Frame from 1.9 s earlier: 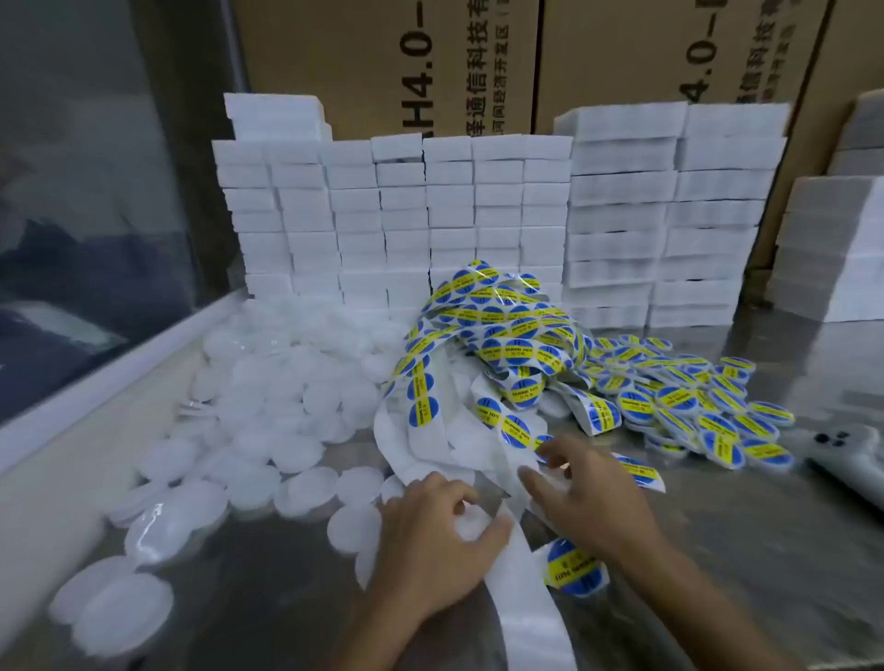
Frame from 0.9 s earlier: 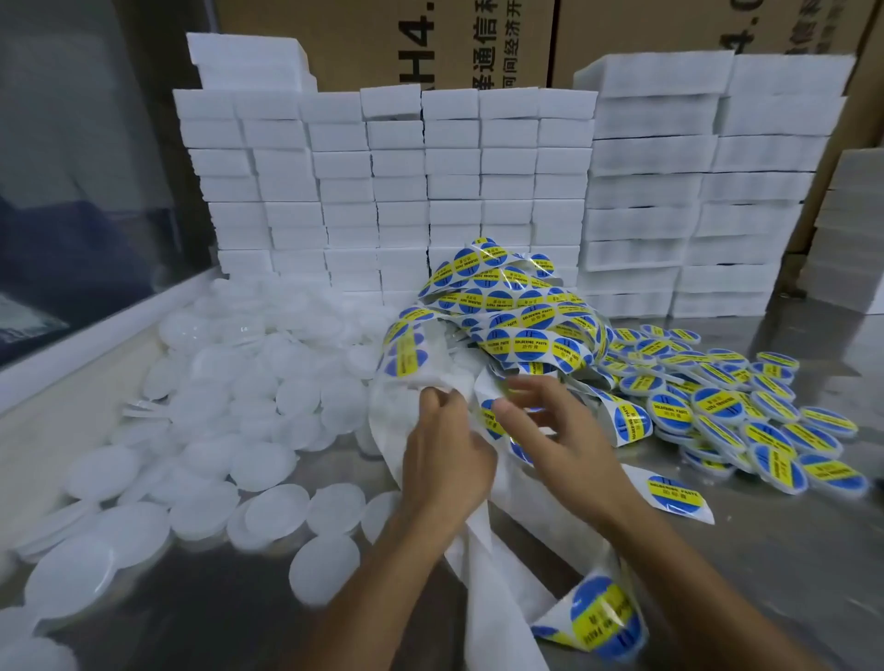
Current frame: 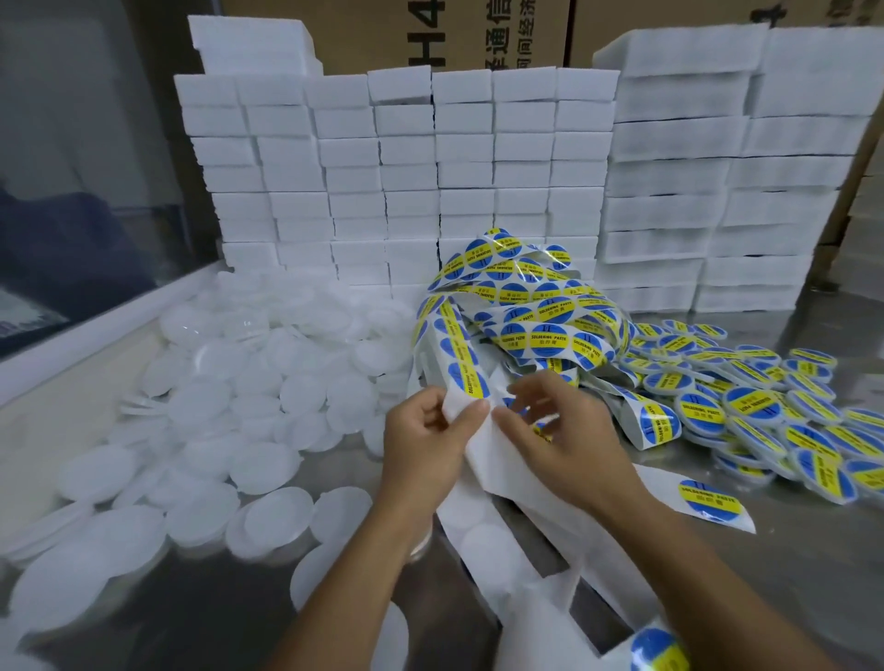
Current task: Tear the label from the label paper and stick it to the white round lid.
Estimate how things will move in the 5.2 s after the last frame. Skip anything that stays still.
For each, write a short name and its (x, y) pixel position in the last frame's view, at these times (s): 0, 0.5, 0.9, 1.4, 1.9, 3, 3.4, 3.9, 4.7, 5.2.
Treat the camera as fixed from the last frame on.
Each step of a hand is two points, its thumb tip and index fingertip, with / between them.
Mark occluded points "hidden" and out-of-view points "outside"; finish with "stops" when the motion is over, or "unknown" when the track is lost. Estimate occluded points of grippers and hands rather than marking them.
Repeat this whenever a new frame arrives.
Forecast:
round blue and yellow label: (470, 380) (484, 385) (520, 358) (472, 396) (493, 401) (556, 390) (561, 388) (489, 395) (488, 397) (501, 401)
round blue and yellow label: (457, 351) (473, 360) (467, 358) (440, 389) stops
left hand: (484, 404)/(477, 414) (483, 427)/(473, 437) (470, 428)/(464, 410) (365, 442)/(375, 407) (381, 439)/(382, 433) (501, 418)/(495, 382) (475, 402)/(464, 389) (476, 406)/(464, 390) (478, 403)/(463, 395) (506, 416)/(494, 414)
right hand: (498, 407)/(505, 400) (500, 402)/(499, 406) (534, 367)/(531, 367) (496, 414)/(486, 392) (509, 402)/(500, 378) (512, 393)/(524, 356) (530, 373)/(534, 362) (513, 393)/(513, 380) (509, 398)/(515, 387) (507, 399)/(513, 381)

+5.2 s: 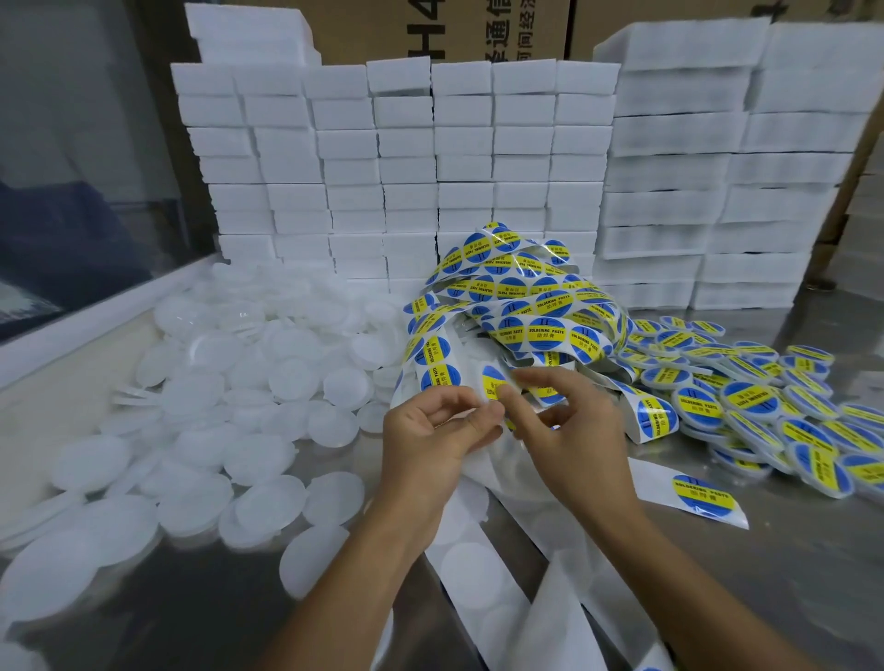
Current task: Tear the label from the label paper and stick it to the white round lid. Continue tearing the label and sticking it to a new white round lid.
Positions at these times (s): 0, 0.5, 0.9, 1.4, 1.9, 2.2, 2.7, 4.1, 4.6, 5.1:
long white backing strip with blue and yellow labels: (464, 378) (464, 378) (464, 378) (464, 378) (464, 378) (464, 378) (464, 378) (476, 406) (483, 398) (472, 403)
round blue and yellow label: (497, 390) (505, 395) (516, 420) (476, 414) (487, 424) (490, 411) (533, 386) hidden hidden hidden
white round plastic lid: (495, 390) (504, 396) (515, 420) (476, 415) (487, 425) (490, 412) (533, 389) hidden hidden hidden
round blue and yellow label: (439, 378) (439, 378) (439, 378) (439, 378) (439, 378) (439, 378) (439, 378) (492, 393) (524, 382) (509, 366)
round blue and yellow label: (432, 350) (432, 350) (432, 350) (432, 350) (432, 350) (432, 350) (432, 350) (479, 364) (483, 349) (470, 365)
left hand: (502, 407)/(490, 404) (505, 411)/(495, 408) (516, 429)/(506, 430) (463, 387)/(472, 382) (478, 391)/(477, 386) (475, 392)/(489, 405) (490, 423)/(469, 425) (496, 446)/(489, 436) (464, 435)/(479, 413) (454, 402)/(440, 423)
right hand: (504, 390)/(511, 373) (517, 377)/(518, 387) (516, 379)/(538, 409) (458, 431)/(478, 391) (482, 409)/(485, 397) (495, 401)/(495, 375) (547, 383)/(547, 372) (495, 415)/(492, 399) (542, 378)/(536, 378) (533, 380)/(536, 363)

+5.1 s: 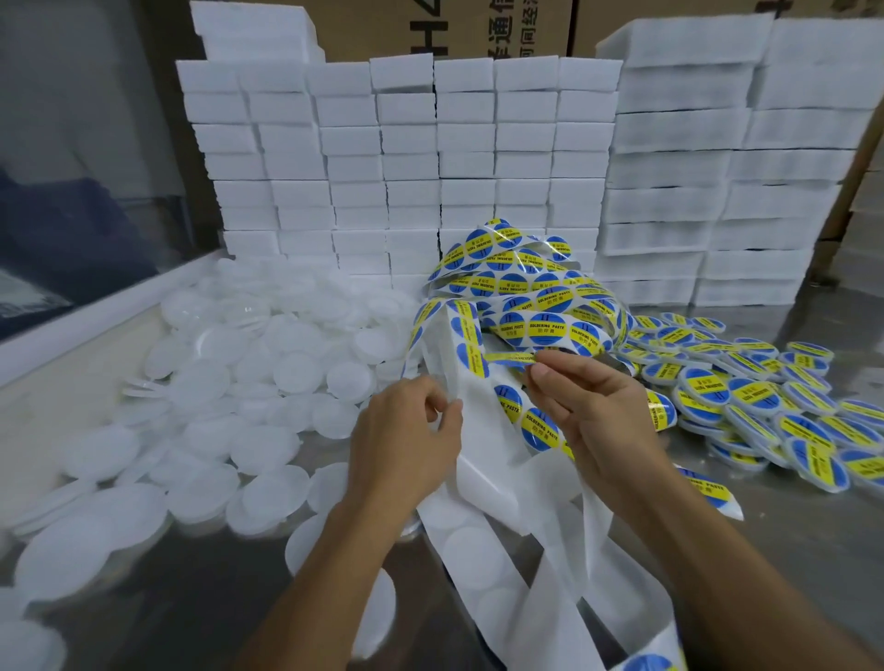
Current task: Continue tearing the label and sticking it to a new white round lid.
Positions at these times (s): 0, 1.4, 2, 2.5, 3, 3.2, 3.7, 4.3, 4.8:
round blue and yellow label: (508, 358) (516, 372) (506, 359) (474, 382) (470, 389) (473, 391) (482, 389) (499, 399) (489, 413)
white round plastic lid: hidden (345, 373) (441, 375) (464, 384) (468, 389) (471, 391) (479, 390) (498, 401) (489, 415)
left hand: (455, 396)/(442, 415) (381, 405)/(390, 412) (423, 389)/(427, 376) (446, 398)/(444, 382) (447, 401)/(447, 385) (450, 405)/(446, 387) (477, 420)/(465, 402) (490, 428)/(483, 419) (459, 420)/(471, 402)
right hand: (533, 373)/(535, 356) (534, 368)/(536, 362) (523, 364)/(523, 360) (498, 383)/(497, 377) (493, 390)/(491, 381) (496, 391)/(495, 383) (490, 391)/(494, 374) (487, 398)/(520, 414) (463, 414)/(471, 413)

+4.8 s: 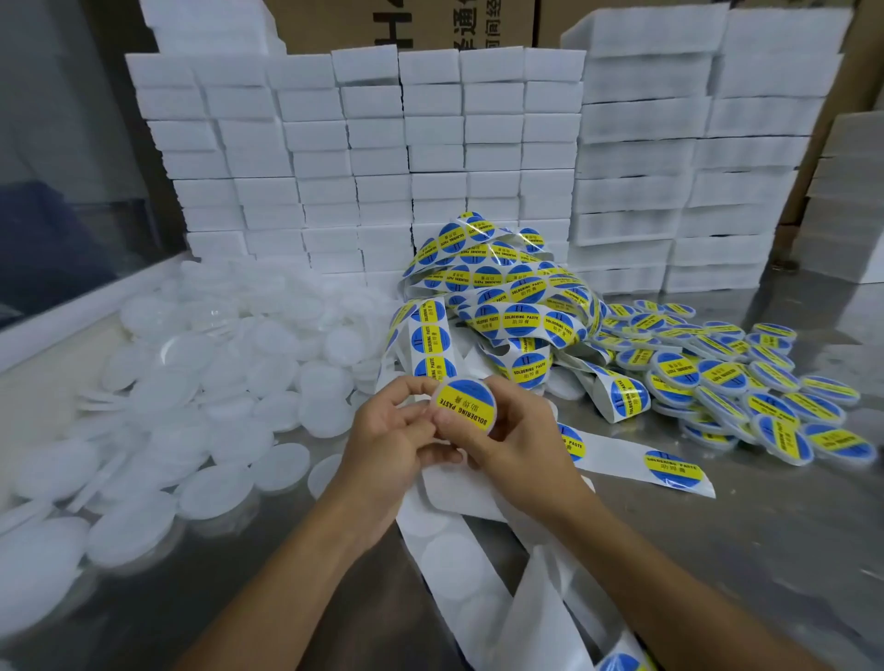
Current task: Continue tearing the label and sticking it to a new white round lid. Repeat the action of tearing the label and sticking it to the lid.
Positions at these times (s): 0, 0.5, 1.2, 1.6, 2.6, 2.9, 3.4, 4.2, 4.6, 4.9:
long white backing strip with blue and yellow labels: (463, 368) (463, 368) (451, 408) (453, 408) (455, 408) (454, 409) (445, 395) (442, 424) stops
round blue and yellow label: (435, 369) (435, 369) (436, 383) (440, 383) (454, 382) (456, 391) (505, 346) (492, 349) (514, 319) (463, 348)
white round plastic lid: hidden hidden (332, 481) (332, 481) (332, 481) (332, 481) (336, 470) (341, 455) (416, 385) (446, 392)
round blue and yellow label: (430, 339) (430, 339) (432, 347) (437, 347) (437, 349) (437, 365) (438, 348) (412, 359) stops
left hand: (435, 415)/(446, 396) (424, 383)/(439, 372) (455, 447)/(421, 404) (445, 441)/(438, 406) (458, 411)/(437, 438) (458, 416)/(454, 435) (434, 424)/(419, 420) (357, 467)/(341, 438) (436, 407)/(406, 350) (457, 409)/(432, 369)
right hand: (437, 409)/(446, 407) (428, 428)/(438, 368) (593, 331)/(593, 327) (621, 349)/(663, 333) (468, 402)/(468, 404) (463, 404)/(461, 406) (529, 353)/(520, 356) (507, 356)/(510, 345) (476, 367)/(495, 339) (461, 393)/(481, 356)

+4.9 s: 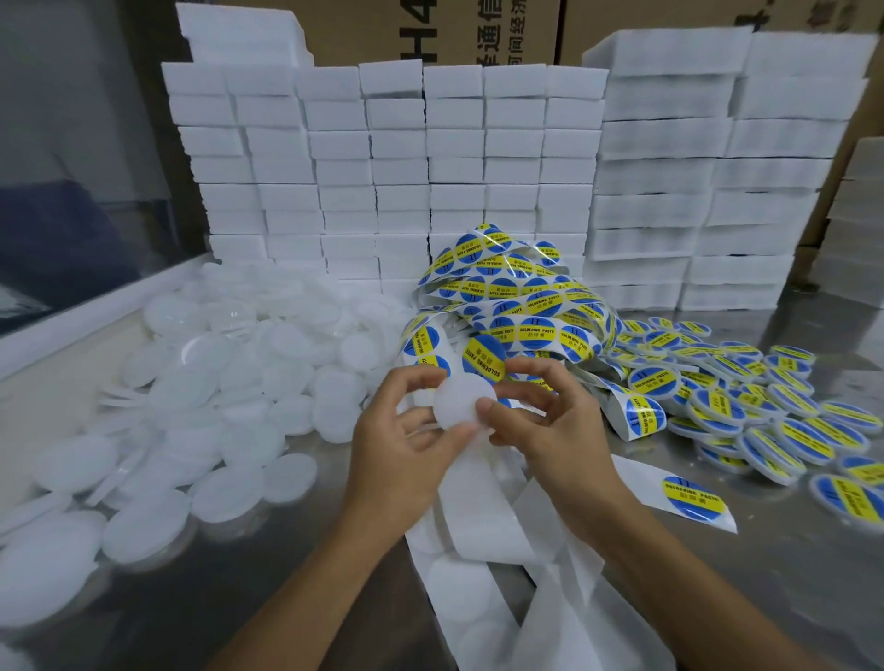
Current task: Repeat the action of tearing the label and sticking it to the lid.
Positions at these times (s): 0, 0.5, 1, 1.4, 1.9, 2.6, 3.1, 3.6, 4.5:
round blue and yellow label: (485, 360) (496, 362) (459, 392) (458, 394) (478, 404) (480, 411) (487, 409) (458, 419) hidden
white round plastic lid: (463, 403) (444, 395) (454, 394) (453, 394) (475, 404) (478, 412) (486, 410) (458, 420) hidden
left hand: (473, 420)/(449, 380) (425, 400)/(421, 390) (436, 402)/(430, 392) (437, 400)/(429, 393) (460, 417)/(451, 399) (476, 426)/(471, 422) (479, 424)/(469, 422) (448, 392)/(453, 397) (465, 438)/(444, 425)
right hand: (477, 404)/(498, 369) (512, 369)/(513, 365) (481, 398)/(482, 390) (479, 400)/(480, 391) (488, 391)/(490, 406) (492, 389)/(488, 411) (483, 395)/(500, 408) (474, 407)/(477, 392) (587, 366)/(584, 358)

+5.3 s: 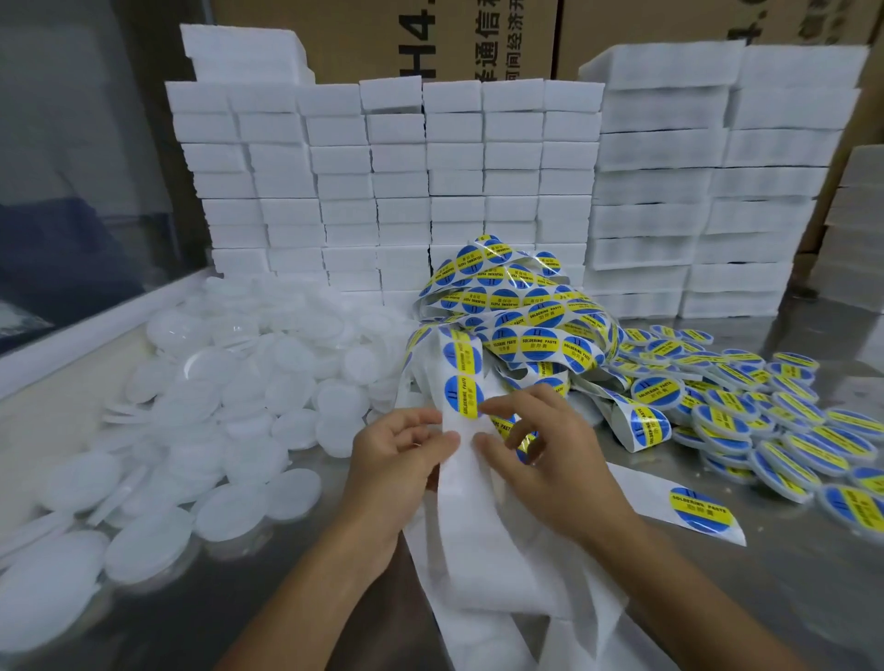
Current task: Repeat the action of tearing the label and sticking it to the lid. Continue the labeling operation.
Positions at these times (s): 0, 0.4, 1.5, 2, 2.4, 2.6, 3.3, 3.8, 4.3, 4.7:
round blue and yellow label: (464, 396) (478, 409) (530, 367) (522, 368) (537, 358) (536, 360) (530, 391) (532, 395) (476, 396) (466, 401)
white round plastic lid: hidden hidden hidden hidden hidden hidden (461, 420) (465, 400) stops
left hand: (455, 436)/(448, 418) (467, 455)/(480, 431) (325, 460)/(327, 467) (349, 462)/(353, 459) (386, 454)/(372, 464) (381, 454)/(371, 437) (479, 430)/(460, 391) (445, 415)/(442, 402) stops
right hand: (477, 437)/(477, 413) (482, 433)/(477, 427) (548, 375)/(542, 370) (535, 380)/(542, 366) (540, 376)/(548, 375) (537, 374)/(542, 374) (472, 421)/(497, 374) (489, 402)/(510, 372) (493, 396)/(490, 398) (488, 401)/(484, 405)

